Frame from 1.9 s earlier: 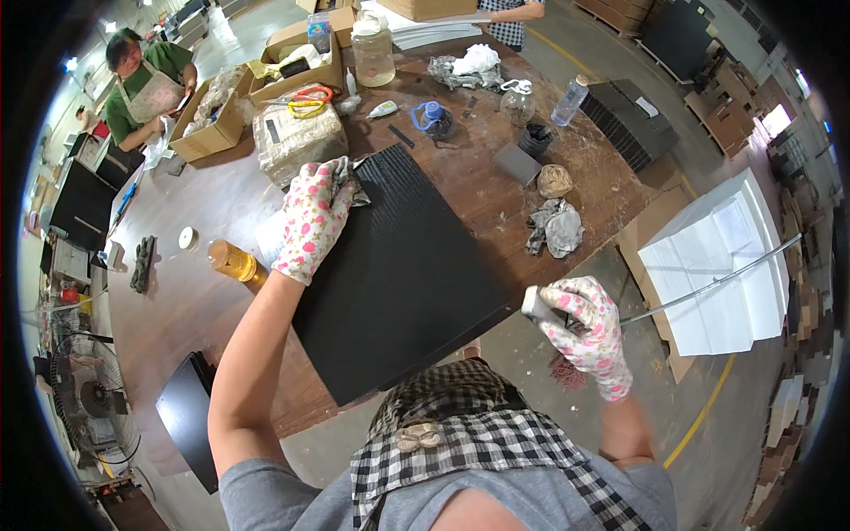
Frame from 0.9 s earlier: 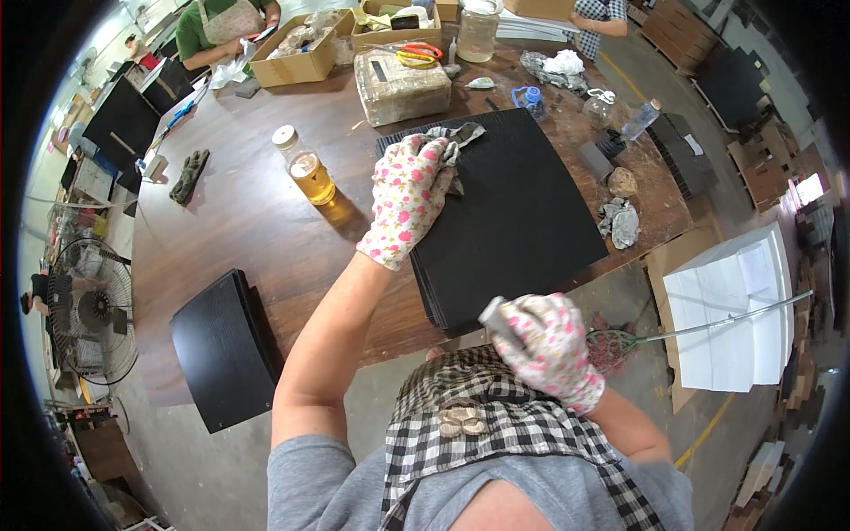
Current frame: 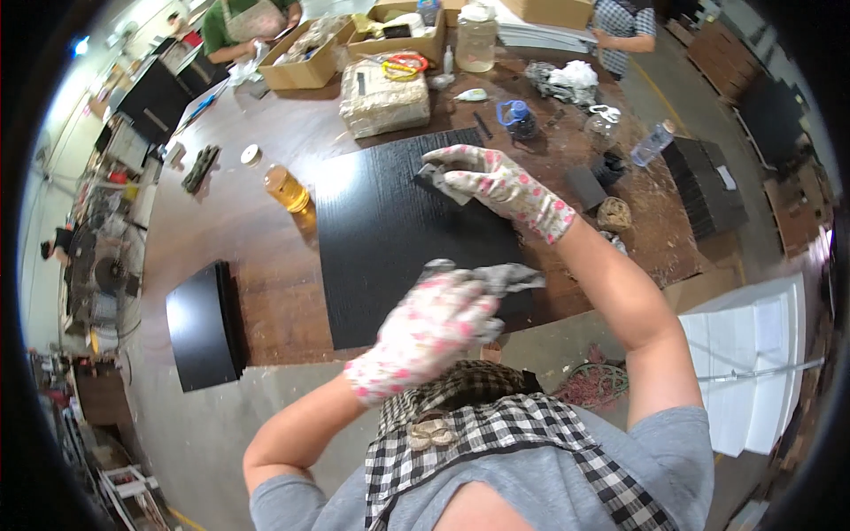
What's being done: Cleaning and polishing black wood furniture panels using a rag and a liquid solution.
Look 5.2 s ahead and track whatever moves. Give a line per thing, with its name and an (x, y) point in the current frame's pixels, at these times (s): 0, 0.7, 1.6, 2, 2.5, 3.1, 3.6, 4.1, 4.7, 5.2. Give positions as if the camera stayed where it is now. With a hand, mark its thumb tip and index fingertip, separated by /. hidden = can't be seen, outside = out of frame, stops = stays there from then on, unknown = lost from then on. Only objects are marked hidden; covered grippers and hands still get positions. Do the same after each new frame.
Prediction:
gray rag: (489, 285) (248, 326) (487, 160) (499, 248) (504, 252) (509, 258) (499, 262) (498, 273) (461, 271) (419, 163)
gray sanding block: (445, 182) (432, 219) (422, 355) (443, 211) (342, 326) (329, 218) (340, 157) (508, 113) (320, 153) (440, 292)
left hand: (491, 330)/(496, 294) (233, 341)/(222, 319) (502, 224)/(512, 206) (541, 303)/(542, 268) (520, 313)/(536, 295) (537, 314)/(547, 289) (519, 323)/(539, 288) (497, 330)/(524, 289) (456, 302)/(459, 272) (434, 208)/(437, 183)
right hand: (442, 177)/(423, 161) (443, 227)/(427, 221) (434, 367)/(412, 346) (457, 227)/(444, 201) (361, 333)/(349, 327) (343, 219)/(335, 216) (339, 166)/(342, 155) (502, 122)/(509, 115) (315, 169)/(330, 162) (451, 301)/(432, 289)

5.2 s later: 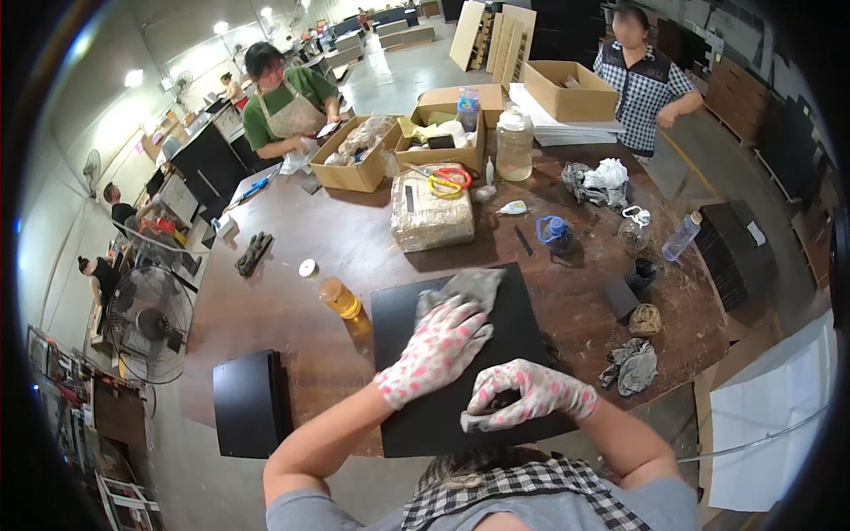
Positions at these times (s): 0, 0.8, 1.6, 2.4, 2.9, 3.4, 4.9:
black wood panel: (465, 361) (465, 361) (465, 361) (465, 361) (465, 361) (479, 327) (479, 355)
gray rag: (465, 295) (417, 282) (384, 301) (394, 406) (399, 380) (382, 374) (420, 313)
gray sanding block: (478, 418) (475, 400) (425, 281) (424, 273) (565, 273) (593, 264) (550, 251)
left hand: (477, 337)/(480, 314) (416, 293)/(414, 282) (386, 310)/(383, 303) (397, 421)/(396, 403) (402, 388)/(400, 362) (387, 330)/(391, 323) (471, 355)/(475, 335)
right hand: (487, 426)/(472, 415) (482, 412)/(473, 396) (421, 285)/(421, 266) (419, 277)/(418, 263) (573, 270)/(567, 249) (612, 273)/(613, 235) (547, 256)/(546, 244)

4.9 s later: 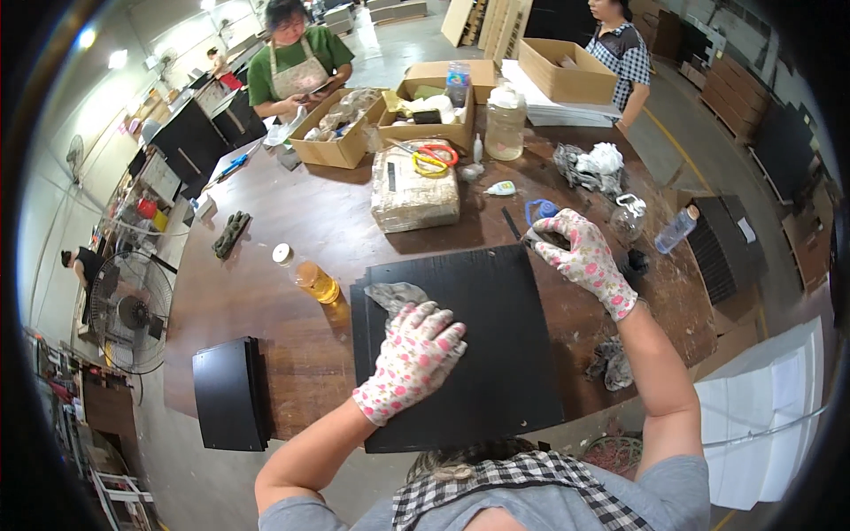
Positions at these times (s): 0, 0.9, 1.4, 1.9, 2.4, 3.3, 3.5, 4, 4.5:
gray rag: (401, 303) (432, 318) (414, 320) (408, 317) (413, 316) (333, 378) (329, 377) (363, 365) (391, 364)
gray sanding block: (542, 239) (393, 252) (544, 225) (535, 254) (579, 434) (390, 439) (448, 443) (576, 419) (455, 445)
left hand: (455, 348)/(459, 326) (482, 370)/(479, 347) (466, 369)/(468, 348) (454, 361)/(456, 340) (455, 353)/(457, 332) (342, 376)/(340, 358) (338, 375)/(337, 358) (376, 357)/(377, 342) (396, 359)/(403, 343)
right hand: (539, 244)/(538, 231) (389, 259)/(402, 253) (535, 231)/(543, 224) (531, 267)/(530, 251) (576, 451)/(583, 428) (391, 457)/(389, 444) (444, 456)/(449, 441) (569, 427)/(584, 412) (452, 461)/(456, 444)

